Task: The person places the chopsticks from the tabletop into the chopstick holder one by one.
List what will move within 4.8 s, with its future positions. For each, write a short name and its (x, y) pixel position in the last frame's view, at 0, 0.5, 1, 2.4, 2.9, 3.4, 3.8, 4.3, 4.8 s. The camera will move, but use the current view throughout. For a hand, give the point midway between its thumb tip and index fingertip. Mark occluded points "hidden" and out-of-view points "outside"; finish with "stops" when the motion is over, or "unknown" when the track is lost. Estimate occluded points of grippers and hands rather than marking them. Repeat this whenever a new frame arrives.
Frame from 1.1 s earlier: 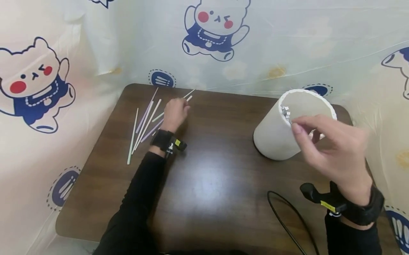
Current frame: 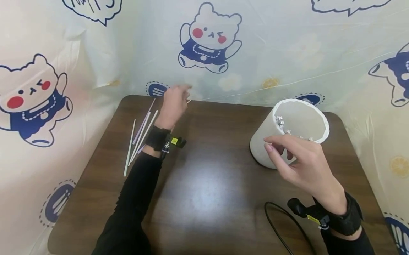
white chopstick: (174, 118) (214, 111) (245, 151) (284, 107) (279, 115) hidden hidden hidden hidden
purple chopstick: (143, 148) (143, 148) (143, 148) (143, 148) (143, 148) (143, 148) (143, 148) (158, 134) (161, 127)
left hand: (189, 90) (208, 82) (233, 158) (296, 92) (283, 107) (260, 106) (176, 131) (141, 150) (146, 128)
right hand: (267, 148) (248, 139) (253, 152) (282, 112) (298, 116) (302, 121) (288, 135) (279, 139) (290, 136)

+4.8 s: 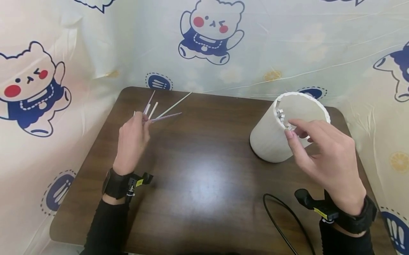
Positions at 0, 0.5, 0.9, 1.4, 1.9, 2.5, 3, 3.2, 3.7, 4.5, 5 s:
purple chopstick: (160, 118) (184, 125) hidden (250, 160) (299, 115) (294, 112) (287, 113) hidden hidden hidden hidden
left hand: (145, 121) (168, 119) (200, 152) (220, 185) (283, 118) (293, 98) (285, 107) (280, 107) (231, 105) (151, 124) (155, 103)
right hand: (291, 130) (271, 136) (240, 155) (264, 149) (290, 109) (305, 109) (308, 113) (309, 113) (298, 125) (274, 145) (283, 140)

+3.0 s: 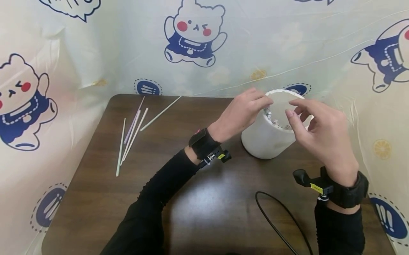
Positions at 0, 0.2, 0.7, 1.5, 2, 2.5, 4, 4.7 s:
green chopstick: (160, 113) (160, 113) (160, 113) (162, 115) (161, 108) (176, 118) (259, 138) (273, 106)
left hand: (269, 104) (265, 105) (219, 106) (141, 129) (143, 108) (159, 107) (245, 168) (285, 97)
right hand: (291, 109) (291, 109) (280, 120) (259, 141) (267, 136) (258, 138) (268, 127) (282, 112)

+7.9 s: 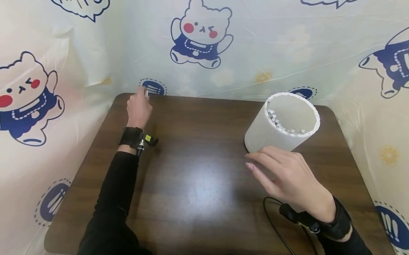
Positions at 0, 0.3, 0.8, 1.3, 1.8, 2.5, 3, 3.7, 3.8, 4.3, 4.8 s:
white chopstick: (146, 94) (154, 103) (199, 111) (232, 156) (275, 130) (303, 124) (306, 126) hidden hidden hidden hidden
white chopstick: (136, 133) (136, 133) (136, 133) (136, 133) (136, 133) (136, 133) (136, 133) (136, 133) (136, 133) (138, 121) (138, 115)
left hand: (143, 92) (147, 67) (184, 89) (220, 162) (267, 149) (312, 121) (310, 126) (285, 133) (263, 132) (146, 109) (142, 111)
right hand: (247, 164) (249, 158) (237, 146) (245, 156) (287, 125) (300, 125) (308, 142) (307, 147) (303, 148) (256, 164) (249, 170)

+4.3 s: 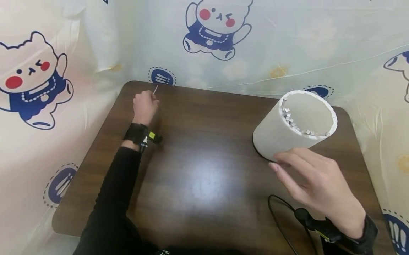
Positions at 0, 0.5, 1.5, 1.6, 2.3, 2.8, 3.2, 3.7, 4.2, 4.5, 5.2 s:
white chopstick: (147, 111) (147, 105) (182, 106) (196, 113) (249, 159) (310, 97) (315, 76) (298, 100) hidden hidden hidden
purple chopstick: (154, 92) (154, 92) (154, 92) (154, 92) (154, 92) (154, 92) (154, 92) (154, 92) (154, 92) (154, 92) (152, 108)
left hand: (155, 99) (150, 101) (168, 67) (179, 76) (235, 163) (286, 86) (312, 53) (297, 87) (263, 95) (204, 103) (141, 127)
right hand: (274, 166) (264, 171) (258, 156) (251, 152) (257, 160) (293, 104) (296, 93) (315, 95) (322, 103) (305, 128) (251, 174)

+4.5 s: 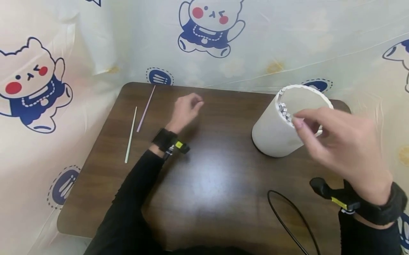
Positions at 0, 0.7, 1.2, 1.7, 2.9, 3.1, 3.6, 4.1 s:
purple chopstick: (146, 108) (147, 109) (147, 109) (143, 103) (200, 127) (219, 148) (233, 155) (262, 130)
left hand: (201, 101) (140, 128) (135, 131) (123, 118) (186, 108) (211, 129) (228, 144) (259, 120)
right hand: (296, 123) (245, 170) (241, 172) (247, 164) (246, 147) (242, 156) (246, 165) (274, 140)

